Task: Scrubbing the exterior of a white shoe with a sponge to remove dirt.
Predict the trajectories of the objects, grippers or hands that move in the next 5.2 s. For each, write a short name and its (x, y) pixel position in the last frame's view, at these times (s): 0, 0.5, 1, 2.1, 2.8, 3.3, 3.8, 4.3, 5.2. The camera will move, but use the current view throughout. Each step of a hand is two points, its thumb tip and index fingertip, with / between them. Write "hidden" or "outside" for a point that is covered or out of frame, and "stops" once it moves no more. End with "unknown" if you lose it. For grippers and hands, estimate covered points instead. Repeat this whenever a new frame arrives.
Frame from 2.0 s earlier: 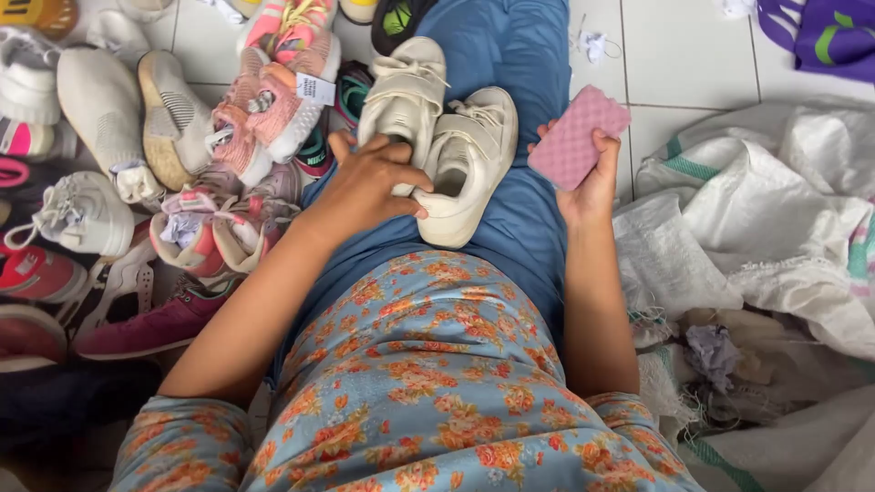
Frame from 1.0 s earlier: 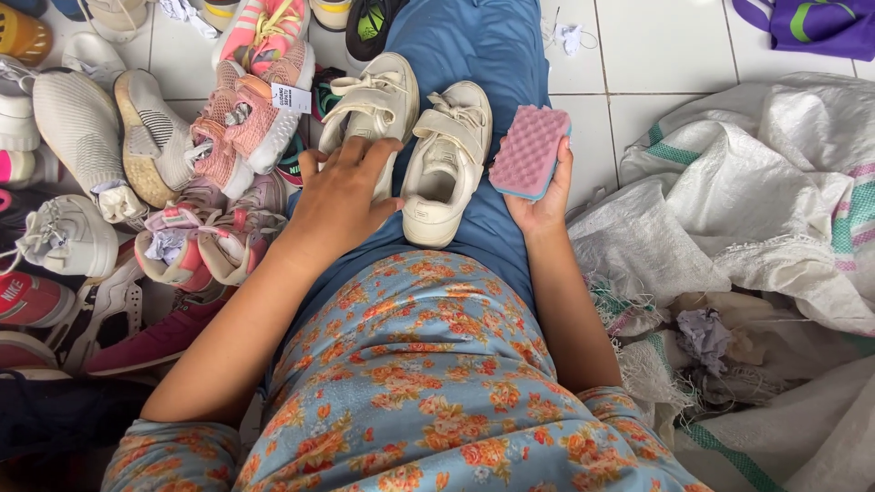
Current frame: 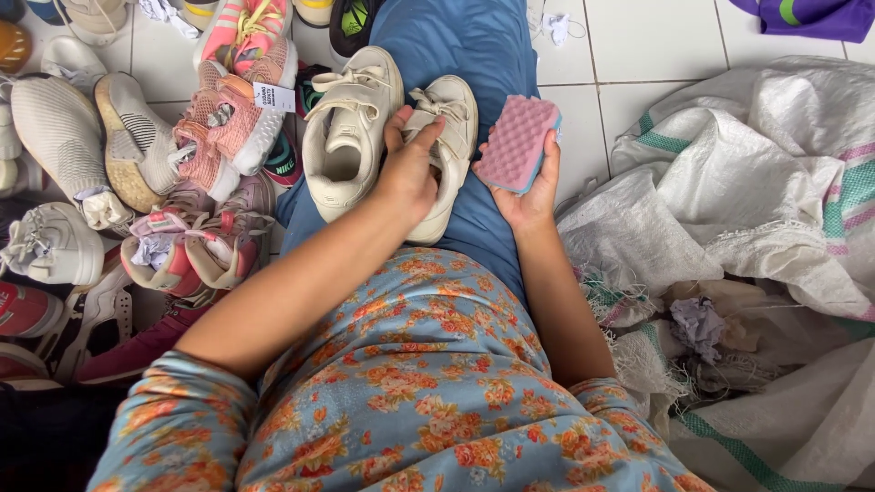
pink and blue sponge: (518, 144) (629, 131) (606, 149) (506, 104) (561, 137) (525, 138) (507, 93) (566, 147) (486, 120)
white sneaker with strap: (444, 153) (502, 130) (505, 146) (468, 133) (478, 132) (468, 127) (467, 133) (476, 133) (446, 129)
left hand: (446, 110)/(406, 104) (499, 155)/(451, 74) (494, 182)/(483, 116) (490, 192)/(487, 188) (485, 183)/(487, 184) (485, 181)/(488, 185) (483, 190)/(481, 188) (484, 181)/(482, 179) (485, 183)/(485, 184)
right hand: (551, 128)/(509, 124) (635, 142)/(682, 119) (573, 161)/(624, 126) (495, 138)/(502, 84) (545, 160)/(564, 109) (516, 172)/(526, 119) (502, 123)/(508, 74) (551, 173)/(569, 125) (483, 153)/(478, 101)

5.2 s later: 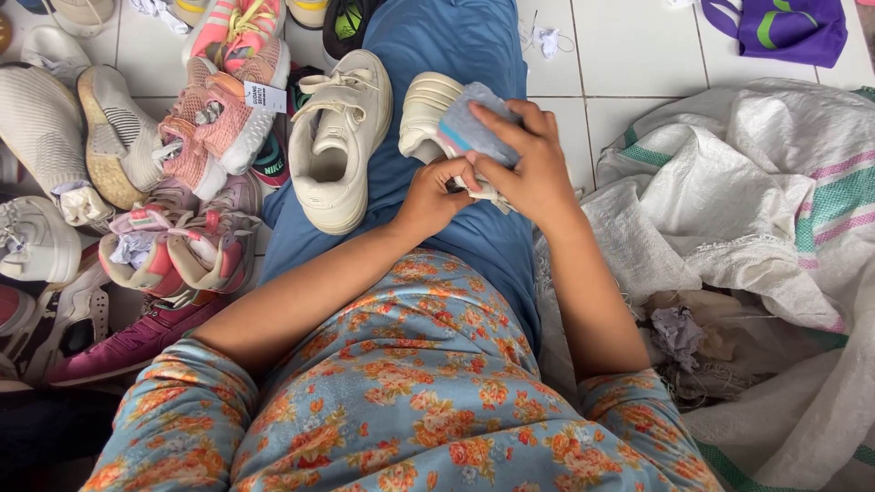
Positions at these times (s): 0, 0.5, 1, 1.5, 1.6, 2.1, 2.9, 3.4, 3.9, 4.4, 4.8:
pink and blue sponge: (480, 127) (546, 138) (604, 154) (555, 163) (545, 159) (533, 136) (504, 132) (562, 144) (609, 139) (556, 146) (527, 161)
white sneaker with strap: (440, 134) (468, 138) (484, 153) (470, 148) (466, 144) (470, 146) (448, 137) (481, 147) (489, 136) (505, 130) (489, 134)
left hand: (477, 188)/(477, 189) (476, 187)/(477, 180) (483, 164)/(471, 143) (490, 189)/(489, 171) (487, 192)/(488, 177) (480, 201)/(484, 197) (475, 190)/(479, 184) (475, 155)/(460, 129) (471, 142)/(446, 113) (464, 126)/(448, 100) (457, 131)/(444, 115)
right hand: (476, 159)/(473, 108) (533, 166)/(547, 118) (571, 168)/(615, 136) (534, 189)/(561, 141) (528, 187)/(547, 141) (521, 163)/(536, 117) (495, 164)/(504, 112) (535, 164)/(564, 126) (574, 147)/(620, 123) (519, 162)/(566, 132) (504, 177)/(538, 147)

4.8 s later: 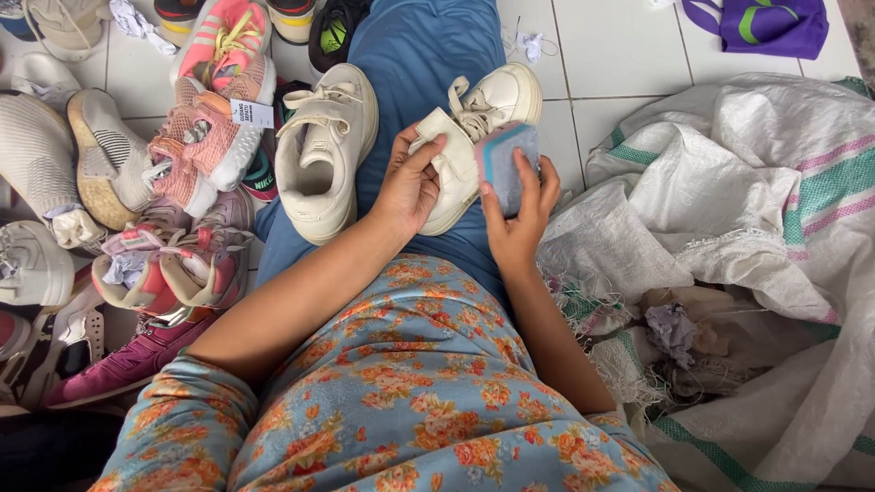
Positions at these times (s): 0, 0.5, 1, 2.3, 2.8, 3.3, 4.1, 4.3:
pink and blue sponge: (509, 165) (519, 169) (492, 194) (486, 195) (502, 189) (533, 138) (583, 171) (551, 177)
white sneaker with strap: (472, 141) (460, 142) (442, 135) (439, 134) (442, 136) (459, 134) (473, 177) (473, 178)
left hand: (440, 139)/(427, 124) (440, 135)/(412, 123) (416, 124)/(388, 120) (414, 126)/(385, 119) (416, 131)/(387, 121) (436, 149)/(407, 124) (493, 219)/(496, 186) (484, 226)/(497, 208)
right hand: (487, 182)/(518, 152) (499, 178)/(533, 151) (477, 215)/(530, 178) (464, 218)/(493, 185) (494, 206)/(516, 181) (509, 161)/(537, 125) (566, 200)/(591, 147) (547, 203)/(554, 153)

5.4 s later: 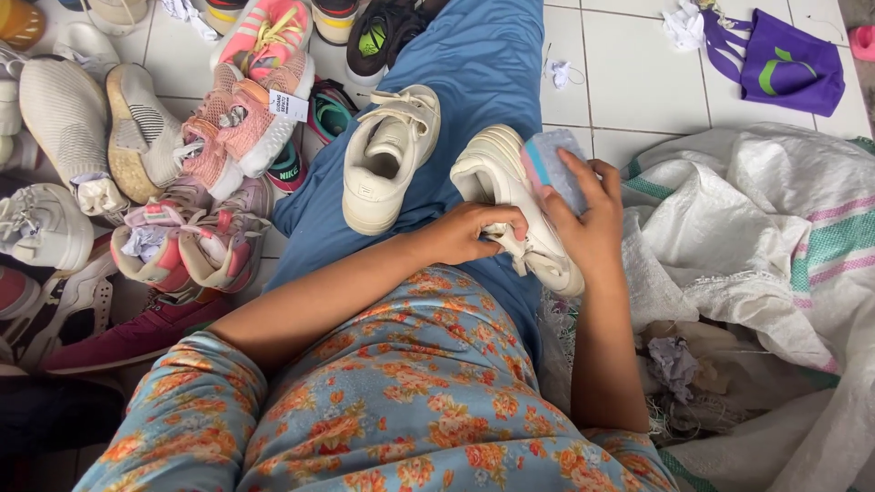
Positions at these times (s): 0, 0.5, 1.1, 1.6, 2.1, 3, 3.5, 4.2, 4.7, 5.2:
pink and blue sponge: (556, 171) (565, 202) (616, 190) (577, 188) (535, 201) (598, 161) (575, 173) (547, 193) (523, 205) (609, 175)
white sneaker with strap: (513, 205) (502, 190) (521, 176) (517, 168) (506, 161) (516, 172) (520, 155) (501, 150) (501, 150) (520, 158)
left hand: (504, 246)/(530, 227) (517, 232)/(538, 213) (515, 189)/(499, 147) (492, 167)/(473, 134) (481, 160)/(463, 125) (498, 173)/(489, 135) (491, 157)/(479, 123) (465, 145)/(452, 121) (468, 145)/(454, 122) (488, 163)/(475, 130)
right hand: (550, 191)/(565, 153) (554, 225)/(572, 180) (577, 207)/(626, 182) (541, 207)/(588, 181) (504, 218)/(547, 193) (561, 177)/(602, 144) (539, 195)/(586, 161) (517, 213)/(561, 185) (500, 223)/(538, 197) (575, 188)/(621, 159)

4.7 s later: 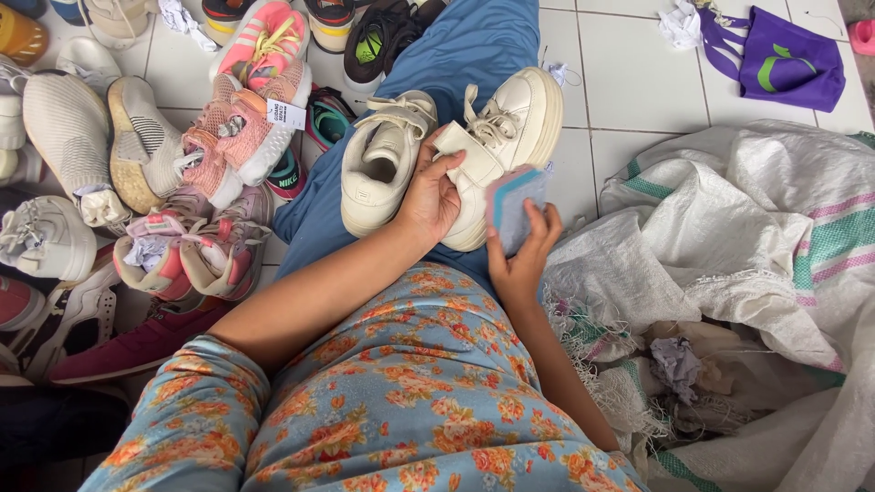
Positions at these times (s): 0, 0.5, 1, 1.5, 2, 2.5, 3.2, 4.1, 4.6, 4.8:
pink and blue sponge: (517, 208) (601, 176) (626, 191) (579, 213) (543, 192) (516, 177) (526, 198) (538, 182) (545, 213) (563, 222)
white sneaker with strap: (495, 153) (513, 161) (525, 205) (512, 212) (496, 207) (493, 215) stops
left hand: (461, 150)/(447, 127) (481, 167)/(467, 134) (525, 225)/(538, 185) (497, 236)/(520, 244) (486, 236)/(500, 248) stops
right hand: (495, 226)/(532, 200) (567, 190)/(612, 160) (594, 216)/(639, 169) (570, 233)/(584, 193) (542, 205)/(553, 163) (512, 191)/(522, 145) (521, 208)/(534, 169) (533, 192)/(547, 154) (540, 224)/(553, 184) (558, 235)/(572, 198)

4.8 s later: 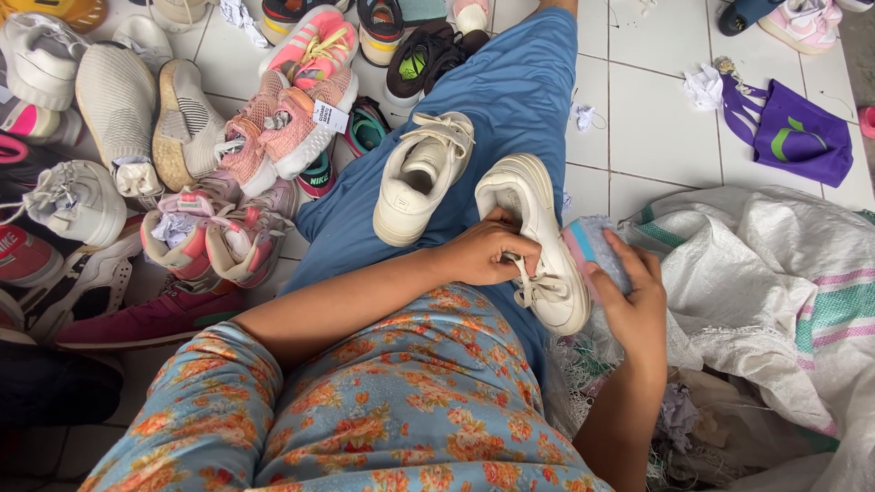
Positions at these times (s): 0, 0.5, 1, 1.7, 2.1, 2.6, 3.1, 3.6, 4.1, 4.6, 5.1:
pink and blue sponge: (596, 257) (587, 276) (608, 276) (604, 240) (585, 233) (597, 226) (553, 238) (553, 227) (552, 228) (549, 224) (547, 215)
white sneaker with strap: (533, 243) (529, 240) (530, 236) (538, 220) (540, 199) (539, 187) (532, 185) (520, 190) (518, 191) (519, 186) (518, 176)
left hand: (515, 264)/(531, 275) (516, 258)/(536, 268) (519, 251)/(541, 257) (536, 222)/(542, 189) (522, 200)/(521, 171) (510, 177)/(502, 151) (498, 174)/(489, 153) (504, 178)/(486, 150) (508, 185)/(486, 148) (515, 189)/(487, 144) (516, 197)/(479, 137)
right hand: (590, 268)/(607, 235) (583, 290)/(597, 251) (602, 287)/(624, 251) (566, 247)/(614, 227) (550, 243)/(600, 224) (564, 234)/(623, 220) (522, 249)/(573, 228) (525, 239)/(569, 218) (525, 238)/(569, 217) (514, 235)/(569, 215) (512, 228)/(567, 208)

